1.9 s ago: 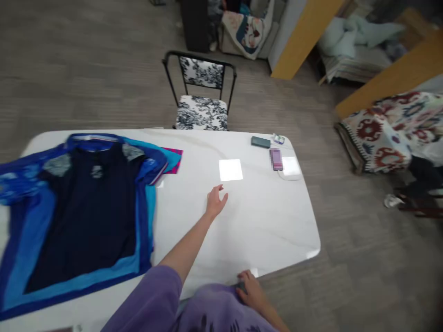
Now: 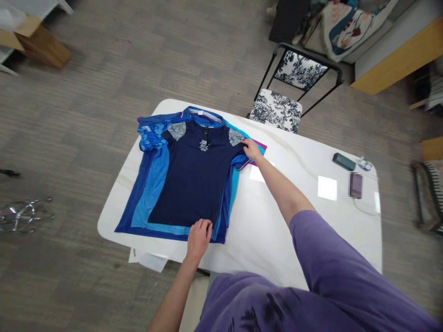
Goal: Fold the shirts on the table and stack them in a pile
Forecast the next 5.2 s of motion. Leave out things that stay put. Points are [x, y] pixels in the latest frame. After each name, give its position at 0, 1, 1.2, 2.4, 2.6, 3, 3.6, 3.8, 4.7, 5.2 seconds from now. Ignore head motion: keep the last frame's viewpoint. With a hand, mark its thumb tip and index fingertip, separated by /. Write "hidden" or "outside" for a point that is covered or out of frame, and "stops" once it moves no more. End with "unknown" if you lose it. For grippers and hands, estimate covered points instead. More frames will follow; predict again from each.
navy T-shirt with gray shoulders: [195, 177] [294, 219] [295, 218] [295, 218] [295, 218] [295, 218] [294, 213] stops
left hand: [209, 225]/[212, 227] [325, 246]/[324, 240] [305, 202]/[296, 188] [287, 248]/[287, 230] [278, 201]/[272, 190] [269, 178]/[263, 171] [274, 178]/[271, 174] [284, 174]/[282, 171] [313, 205]/[312, 190] [326, 196]/[320, 186]
right hand: [242, 148]/[238, 142] [336, 207]/[337, 197] [317, 210]/[323, 197] [314, 266]/[314, 249] [313, 264]/[311, 253] [274, 265]/[277, 266] [266, 265]/[264, 262] [273, 269]/[271, 263] [287, 250]/[293, 240] [315, 259]/[316, 252]

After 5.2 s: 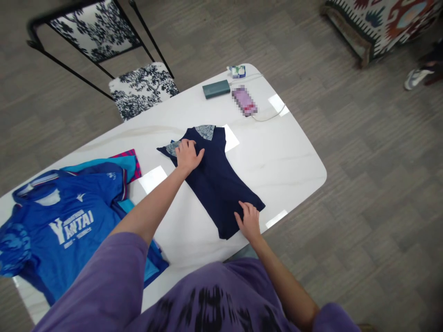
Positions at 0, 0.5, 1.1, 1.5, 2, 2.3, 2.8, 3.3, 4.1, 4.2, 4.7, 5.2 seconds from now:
navy T-shirt with gray shoulders: [216, 179] [214, 183] [206, 183] [208, 183] [208, 183] [208, 183] [209, 186] [213, 212] [199, 179] stops
left hand: [203, 149]/[196, 143] [225, 130]/[217, 128] [172, 142]/[175, 146] [204, 156]/[196, 142] [209, 161]/[197, 146] [217, 237]/[223, 227] [223, 248]/[227, 239] [225, 284]/[229, 281] [194, 175]/[188, 165] [194, 175]/[187, 164] [196, 203]/[193, 202] [193, 206]/[192, 201]
right hand: [238, 212]/[239, 202] [260, 200]/[260, 200] [239, 225]/[235, 223] [218, 212]/[215, 198] [217, 214]/[214, 196] [242, 222]/[235, 216] [244, 236]/[241, 227] [257, 263]/[251, 267] [191, 169]/[187, 159] [191, 168]/[186, 157] [213, 190]/[218, 186] [216, 187]/[211, 178]

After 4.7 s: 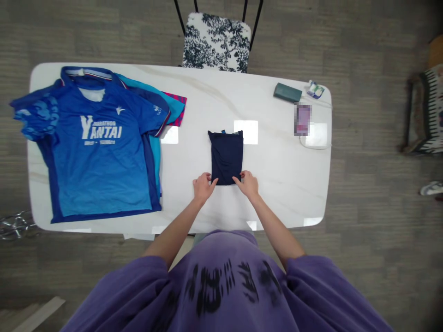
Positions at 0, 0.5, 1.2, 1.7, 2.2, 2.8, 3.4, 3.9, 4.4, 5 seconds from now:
navy T-shirt with gray shoulders: [226, 158] [226, 158] [226, 158] [226, 158] [226, 158] [232, 188] [301, 193] [304, 188] stops
left hand: [216, 179]/[212, 176] [213, 179]/[213, 175] [227, 171]/[224, 144] [223, 178]/[225, 164] [224, 214]/[227, 198] [239, 212]/[244, 197] [307, 216]/[311, 201] [263, 212]/[258, 200] [142, 221]/[142, 216] [135, 210]/[140, 208]
right hand: [235, 177]/[239, 176] [240, 177]/[239, 167] [230, 176]/[230, 149] [236, 176]/[238, 164] [237, 196]/[238, 180] [248, 182]/[245, 168] [319, 188]/[316, 173] [306, 199]/[304, 185] unknown

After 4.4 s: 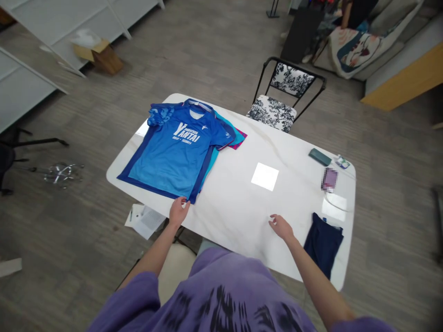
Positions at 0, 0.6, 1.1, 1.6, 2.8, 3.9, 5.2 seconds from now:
blue Yantai marathon T-shirt: [177, 150] [177, 150] [176, 147] [193, 158] [265, 187] stops
left hand: [187, 202]/[187, 199] [182, 193]/[184, 193] [180, 191]/[182, 193] [198, 210]/[201, 212] [269, 161]/[266, 151] [263, 153]/[260, 145] [257, 182]/[257, 171]

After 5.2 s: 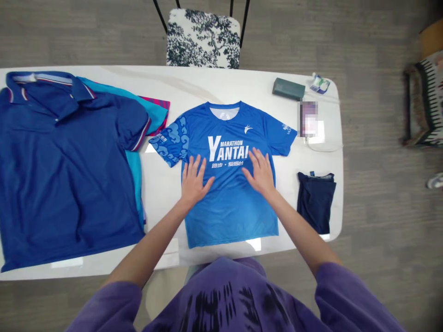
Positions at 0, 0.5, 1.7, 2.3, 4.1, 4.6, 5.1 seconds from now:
blue Yantai marathon T-shirt: [229, 175] [229, 175] [230, 173] [240, 173] [242, 170] [229, 170] [225, 169]
left hand: [212, 178]/[205, 159] [178, 138]/[172, 128] [159, 141]/[153, 138] [238, 117]/[234, 120] [293, 130]/[292, 129] [232, 106]/[228, 113] [247, 126]/[243, 114]
right hand: [243, 169]/[248, 150] [239, 167]/[242, 156] [190, 244]/[188, 243] [238, 243]/[233, 234] [283, 229]/[281, 229] [240, 240]/[239, 240] [238, 217]/[242, 204]

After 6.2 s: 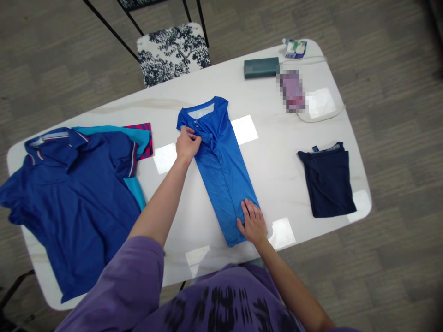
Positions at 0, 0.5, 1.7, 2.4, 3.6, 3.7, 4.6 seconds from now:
blue Yantai marathon T-shirt: [220, 171] [221, 170] [221, 170] [221, 170] [230, 182] [227, 171] [224, 169]
left hand: [199, 139]/[195, 127] [193, 154]/[198, 149] [234, 119]/[222, 101] [231, 266]/[236, 257] [179, 210]/[181, 206] [177, 167]/[179, 162] [194, 150]/[190, 149]
right hand: [240, 218]/[243, 202] [240, 219]/[242, 203] [240, 219]/[242, 202] [264, 246]/[256, 239] [248, 187]/[244, 183] [233, 149]/[228, 141] [226, 140]/[227, 136]

